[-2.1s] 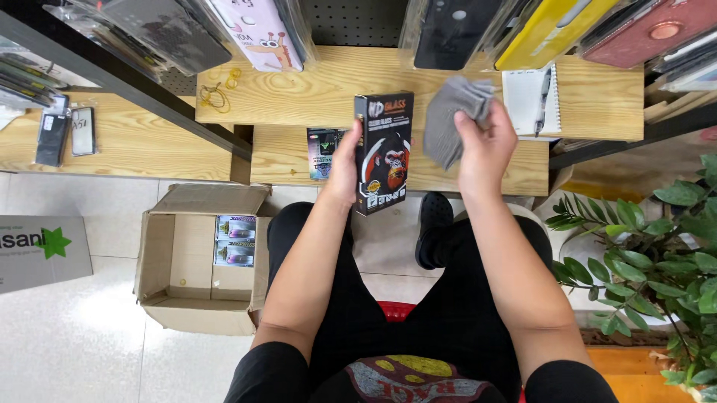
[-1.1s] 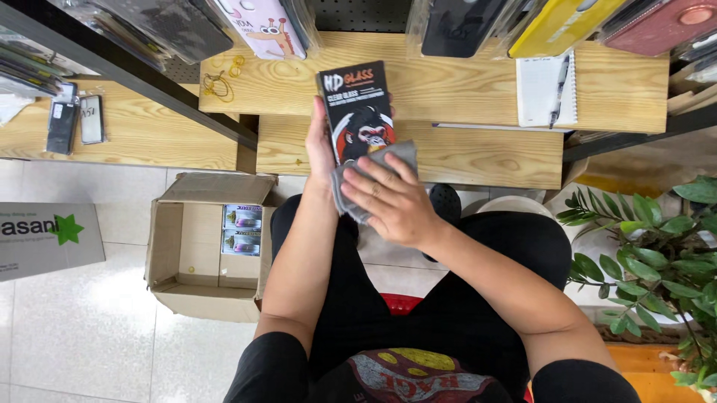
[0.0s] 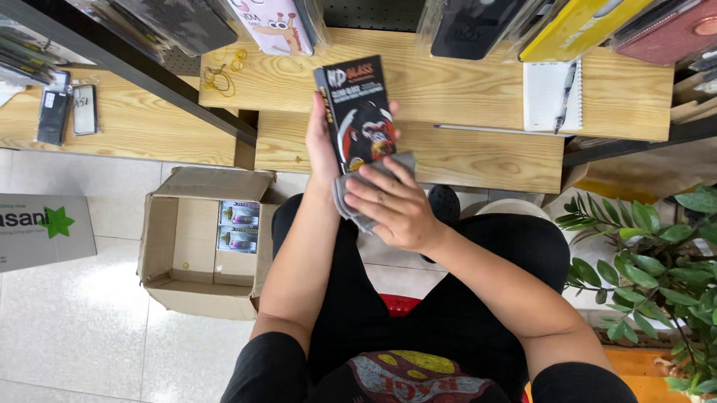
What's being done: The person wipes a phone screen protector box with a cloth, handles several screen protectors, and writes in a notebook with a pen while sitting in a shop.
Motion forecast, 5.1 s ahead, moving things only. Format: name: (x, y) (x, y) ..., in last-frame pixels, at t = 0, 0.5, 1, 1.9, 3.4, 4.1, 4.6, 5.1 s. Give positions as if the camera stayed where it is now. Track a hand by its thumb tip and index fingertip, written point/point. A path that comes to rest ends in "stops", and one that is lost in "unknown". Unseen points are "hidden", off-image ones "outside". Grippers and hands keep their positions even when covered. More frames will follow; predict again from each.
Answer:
black HD Glass screen protector box: (358, 125) (400, 160) (381, 137) (402, 153) (365, 127) (409, 129) (410, 142) (400, 146)
grey cleaning cloth: (372, 190) (429, 120) (380, 164) (425, 106) (398, 146) (458, 122) (442, 118) (421, 129)
left hand: (313, 99)/(376, 92) (402, 131)/(399, 88) (369, 107)/(376, 78) (381, 106)/(416, 106) (331, 93)/(344, 82) (423, 139)/(415, 113) (422, 146)/(418, 122) (415, 147)/(415, 124)
right hand: (361, 220)/(344, 200) (434, 132)/(439, 114) (382, 175)/(372, 157) (423, 122)/(427, 92) (405, 159)/(394, 141) (449, 139)/(447, 115) (444, 129)/(441, 108) (424, 143)/(421, 121)

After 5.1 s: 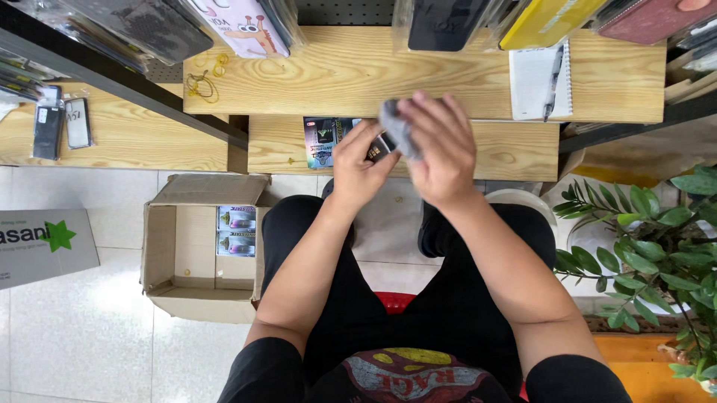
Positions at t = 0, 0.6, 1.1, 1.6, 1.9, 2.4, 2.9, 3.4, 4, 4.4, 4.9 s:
black HD Glass screen protector box: (382, 144) (372, 149) (399, 173) (371, 127) (301, 122) (341, 135) (391, 173) (327, 119) (323, 117) (331, 121) (325, 116)
grey cleaning cloth: (399, 128) (402, 135) (415, 110) (375, 158) (341, 206) (374, 169) (404, 110) (356, 186) (359, 156) (369, 144) (354, 173)
left hand: (398, 145)/(395, 122) (349, 107)/(366, 94) (387, 134)/(407, 118) (319, 109)/(392, 106) (277, 107)/(322, 80) (305, 104)/(343, 98) (372, 114)/(395, 116) (279, 94)/(339, 81) (269, 121)/(301, 101) (280, 126)/(314, 104) (272, 122)/(303, 105)
right hand: (402, 142)/(399, 119) (405, 118)/(398, 138) (392, 128)/(389, 101) (353, 188)/(340, 169) (346, 217)/(334, 203) (376, 161)/(376, 152) (381, 143)/(376, 114) (347, 212)/(345, 199) (358, 169)/(361, 147) (376, 151)/(376, 130) (354, 188)/(348, 172)

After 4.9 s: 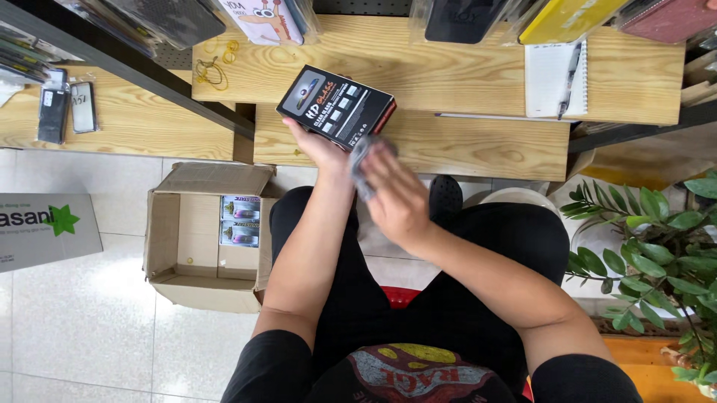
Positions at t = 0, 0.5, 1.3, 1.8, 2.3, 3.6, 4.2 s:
black HD Glass screen protector box: (336, 107) (383, 118) (330, 90) (373, 118) (406, 127) (399, 110) (395, 109)
grey cleaning cloth: (367, 165) (472, 100) (418, 141) (483, 76) (487, 69) stops
left hand: (282, 111)/(314, 95) (349, 85)/(369, 91) (277, 81)/(303, 71) (350, 107)/(363, 94) (383, 115)/(396, 88) (425, 126)/(412, 80) (411, 137)/(415, 82)
right hand: (365, 180)/(359, 164) (493, 84)/(484, 92) (421, 124)/(429, 146) (500, 60)/(516, 54) (426, 124)/(428, 103) (433, 126)/(434, 91) (436, 130)/(438, 80)

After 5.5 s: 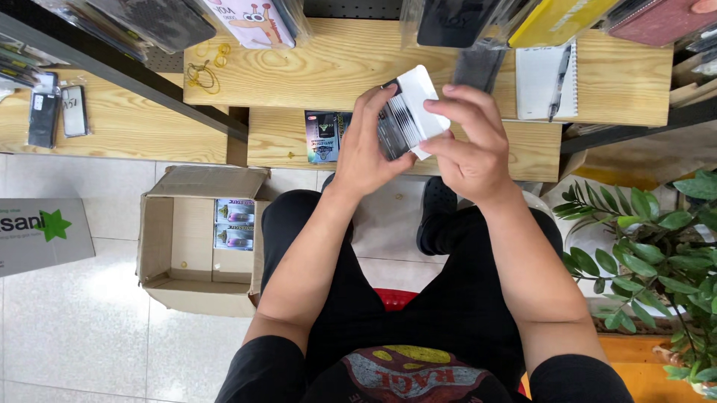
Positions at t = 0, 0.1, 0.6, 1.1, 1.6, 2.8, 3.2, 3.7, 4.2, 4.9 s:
black HD Glass screen protector box: (401, 118) (400, 115) (405, 118) (380, 103) (372, 107) (377, 107) (380, 108) (371, 103) (347, 89) (332, 69)
stack of screen protectors in white sleeves: (403, 121) (400, 119) (401, 122) (388, 132) (385, 128) (389, 123) (388, 119) (396, 119) (405, 106) (416, 89)
left hand: (417, 151)/(395, 90) (415, 149)/(393, 91) (415, 153)/(389, 81) (421, 151)/(362, 118) (416, 135)/(357, 111) (404, 122)/(378, 111) (404, 119)/(375, 108) (391, 122)/(384, 100) (402, 98)/(429, 59) (372, 121)/(417, 42)
right hand: (444, 126)/(421, 151) (441, 127)/(420, 148) (440, 139)/(424, 153) (401, 162)/(399, 137) (384, 162)/(392, 127) (392, 146)/(397, 130) (399, 137)/(401, 121) (396, 130)/(407, 118) (440, 82)/(424, 95) (417, 89)/(410, 72)

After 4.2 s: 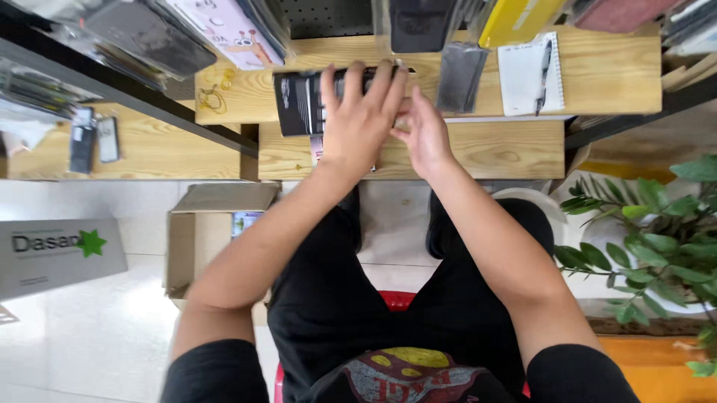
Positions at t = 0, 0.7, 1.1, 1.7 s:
black HD Glass screen protector box: (330, 101) (311, 82) (303, 96) (281, 95)
stack of screen protectors in white sleeves: (383, 112) (394, 97) (437, 75) (425, 86)
left hand: (381, 105)/(399, 67) (353, 127)/(386, 54) (322, 128)/(291, 62) (316, 96)/(286, 75)
right hand: (417, 89)/(405, 102) (393, 95)/(388, 82) (469, 78)/(470, 70) (454, 79)/(458, 75)

